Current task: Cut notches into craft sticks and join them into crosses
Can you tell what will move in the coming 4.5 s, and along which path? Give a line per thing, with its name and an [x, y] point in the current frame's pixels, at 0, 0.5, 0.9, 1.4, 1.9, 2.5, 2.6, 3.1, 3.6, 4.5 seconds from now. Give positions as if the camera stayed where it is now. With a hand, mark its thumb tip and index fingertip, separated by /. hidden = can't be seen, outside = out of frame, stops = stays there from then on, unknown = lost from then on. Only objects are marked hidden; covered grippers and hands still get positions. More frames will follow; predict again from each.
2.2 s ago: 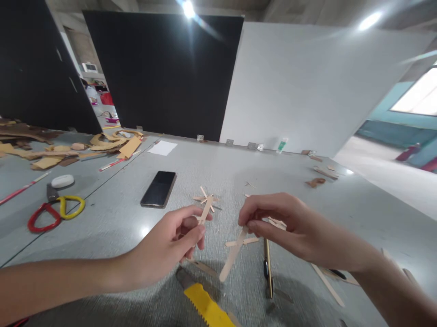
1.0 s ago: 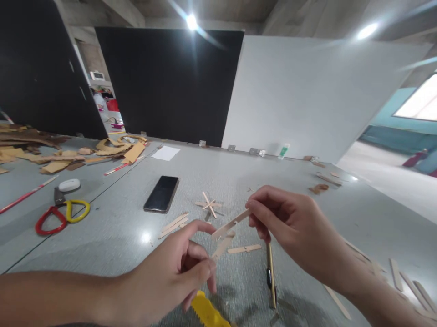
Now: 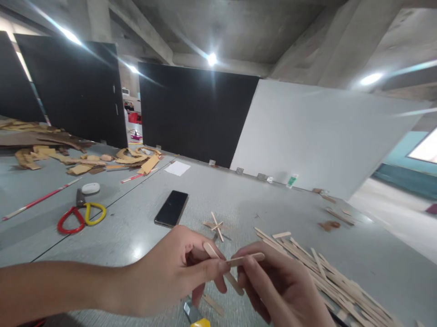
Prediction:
notched wooden craft stick: [224, 268] [216, 256] [214, 257] [212, 262] [210, 265] [212, 260] [215, 264] [224, 270] [229, 278] [228, 288]
wooden craft stick with a slot: [240, 261] [257, 250] [245, 250] hidden hidden [239, 253] [238, 256] [233, 271] [230, 292] [243, 275]
left hand: [233, 258]/[224, 294] [230, 246]/[214, 261] [224, 234]/[211, 265] [224, 240]/[204, 254] [224, 240]/[204, 255] [222, 234]/[209, 251] [224, 235]/[211, 253] [233, 249]/[218, 266] [236, 278]/[226, 292] [218, 291]/[228, 291]
right hand: [241, 246]/[232, 261] [260, 231]/[250, 245] [251, 236]/[243, 248] unknown

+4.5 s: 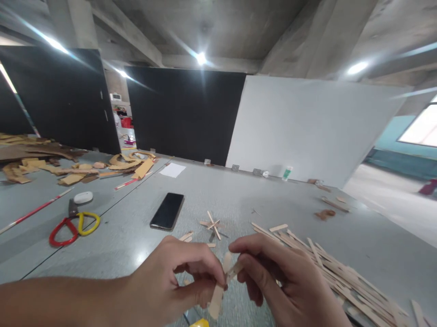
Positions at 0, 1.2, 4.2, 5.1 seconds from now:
notched wooden craft stick: [221, 286] [211, 268] [212, 246] [217, 265]
wooden craft stick with a slot: [234, 272] [246, 228] [235, 232] [241, 258]
left hand: [212, 290]/[221, 289] [208, 271]/[215, 272] [216, 244]/[211, 277] [222, 261]/[206, 299]
right hand: [236, 251]/[227, 261] [260, 227]/[252, 226] [246, 255]/[236, 255] [237, 249]/[237, 263]

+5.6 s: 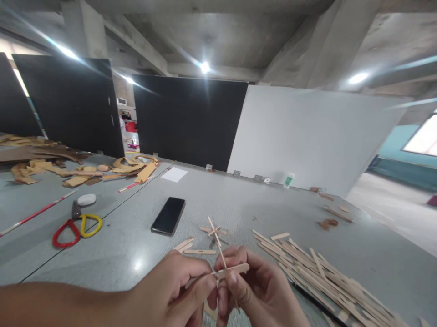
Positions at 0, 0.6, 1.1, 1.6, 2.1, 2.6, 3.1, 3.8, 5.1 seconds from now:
notched wooden craft stick: [221, 273] [221, 272] [220, 267] [216, 273] [209, 263] [198, 240] [203, 252] [216, 290] [216, 279]
wooden craft stick with a slot: [225, 267] [223, 269] [228, 263] [229, 282] [217, 255] [204, 234] [212, 251] [224, 301] [212, 298]
notched wooden craft stick: [211, 312] [211, 312] [211, 312] [211, 312] [211, 312] [202, 296] [243, 232] [228, 256] [230, 264]
left hand: [229, 272]/[210, 312] [231, 271]/[215, 312] [213, 246]/[216, 295] [226, 275]/[222, 279] [217, 248]/[207, 267] [207, 222]/[206, 238] [215, 236]/[215, 250] [229, 285]/[219, 314] [222, 259]/[215, 278]
right hand: [226, 267]/[219, 272] [221, 267]/[218, 274] [231, 249]/[224, 246] unknown

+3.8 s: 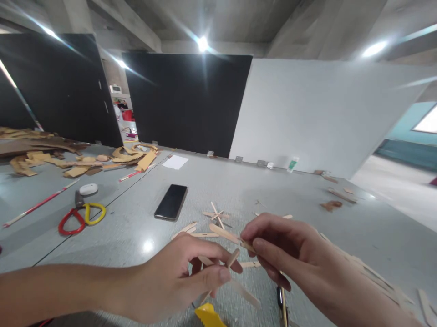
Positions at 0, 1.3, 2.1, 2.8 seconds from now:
notched wooden craft stick: [223, 272] [223, 262] [227, 261] [240, 269]
wooden craft stick with a slot: [231, 282] [219, 281] [223, 278] [230, 275]
notched wooden craft stick: [238, 241] [238, 248] [221, 257] [227, 279]
left hand: [236, 268]/[227, 294] [229, 243]/[221, 261] [221, 238]/[224, 249] [227, 271]/[240, 286]
right hand: [245, 238]/[239, 245] [234, 241]/[232, 260] [229, 250]/[230, 263] [237, 250]/[235, 262]

